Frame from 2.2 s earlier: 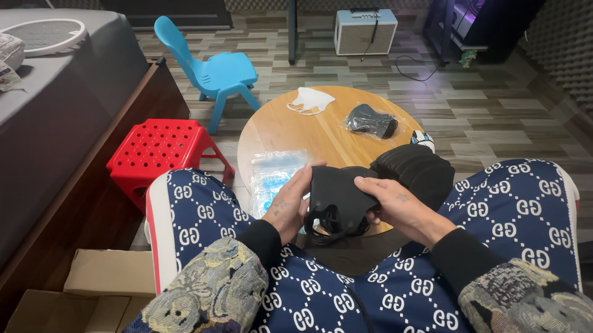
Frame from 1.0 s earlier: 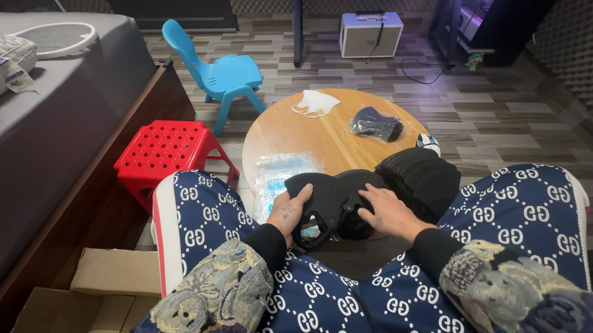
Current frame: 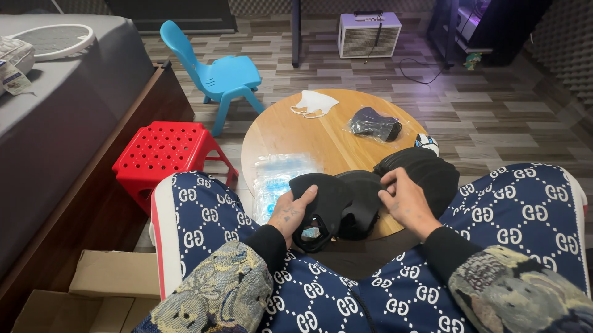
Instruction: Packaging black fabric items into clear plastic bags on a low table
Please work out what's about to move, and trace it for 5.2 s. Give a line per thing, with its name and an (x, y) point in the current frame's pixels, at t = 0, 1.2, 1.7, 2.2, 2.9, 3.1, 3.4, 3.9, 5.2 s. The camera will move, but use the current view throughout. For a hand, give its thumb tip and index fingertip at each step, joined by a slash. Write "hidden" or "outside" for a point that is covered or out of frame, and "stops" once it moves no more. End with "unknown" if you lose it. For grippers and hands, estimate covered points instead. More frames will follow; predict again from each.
bunch of black face masks: (321, 203) (329, 204) (334, 202) (343, 203) (343, 203) (348, 202) (349, 203) (360, 204) (356, 207)
clear plastic bag: (279, 179) (279, 179) (279, 179) (279, 179) (279, 179) (279, 179) (279, 179) (279, 179) (297, 191)
left hand: (320, 184)/(313, 189) (332, 183)/(322, 184) (327, 166)/(324, 184) (327, 169)/(335, 178) (314, 165)/(333, 167) (327, 172)/(333, 174) (333, 191)/(332, 191) (282, 180)/(270, 181) (288, 176)/(278, 180)
right hand: (382, 194)/(383, 183) (356, 191)/(356, 189) (361, 191)/(361, 190) (355, 183)/(351, 192) (356, 181)/(345, 194) (358, 182)/(352, 193) (362, 179)/(371, 183) (361, 190)/(367, 201) (351, 200)/(358, 197)

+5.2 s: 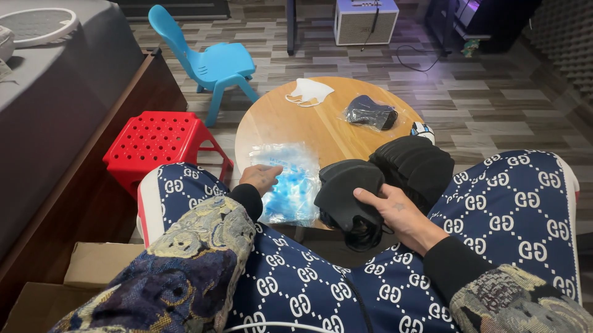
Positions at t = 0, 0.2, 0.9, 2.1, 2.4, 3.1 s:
bunch of black face masks: (350, 199) (357, 182) (369, 163) (357, 182) (349, 185) (322, 161)
clear plastic bag: (288, 183) (290, 185) (322, 191) (324, 183) (322, 186) (314, 165)
left hand: (282, 168)/(273, 172) (288, 161)/(280, 166) (335, 173)/(334, 161) (324, 171)/(320, 163) (335, 176)/(332, 173) (304, 144)/(307, 146)
right hand: (345, 192)/(352, 189) (351, 174)/(357, 170) (366, 161)/(359, 154) (372, 190)/(381, 199) (354, 190)/(362, 198) (424, 167)/(413, 166)

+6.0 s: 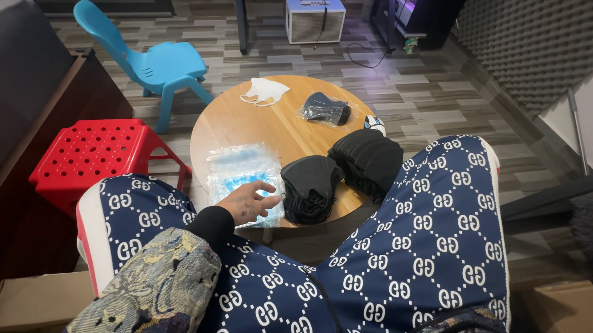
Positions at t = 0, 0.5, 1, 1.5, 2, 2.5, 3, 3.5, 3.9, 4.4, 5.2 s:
small bunch of black face masks: (309, 178) (309, 178) (309, 178) (309, 178) (309, 178) (311, 179) (292, 185) (268, 186) (267, 186) (270, 187) (288, 192)
left hand: (279, 199)/(272, 192) (272, 200)/(264, 194) (271, 199)/(266, 194) (270, 199)/(268, 194) (270, 199)/(268, 194) (281, 187)/(274, 187) (292, 171)/(292, 177) (271, 175)/(263, 185) (270, 174)/(264, 183) (267, 174)/(264, 182) (283, 179)/(290, 182)

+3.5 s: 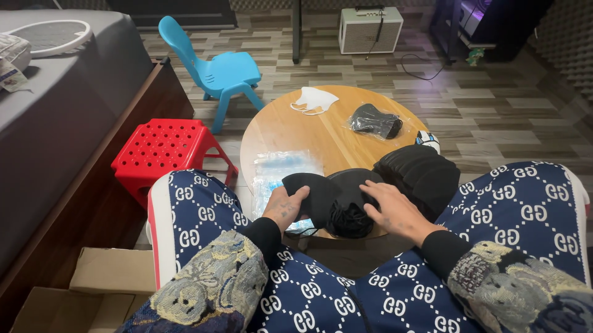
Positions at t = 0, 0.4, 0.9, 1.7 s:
small bunch of black face masks: (311, 194) (311, 194) (313, 195) (332, 202)
left hand: (316, 184)/(306, 192) (315, 183)/(307, 190) (312, 182)/(307, 189) (328, 190)/(335, 193)
right hand: (367, 206)/(361, 187) (370, 207)/(366, 195) (375, 190)/(379, 181) (359, 195)/(355, 194)

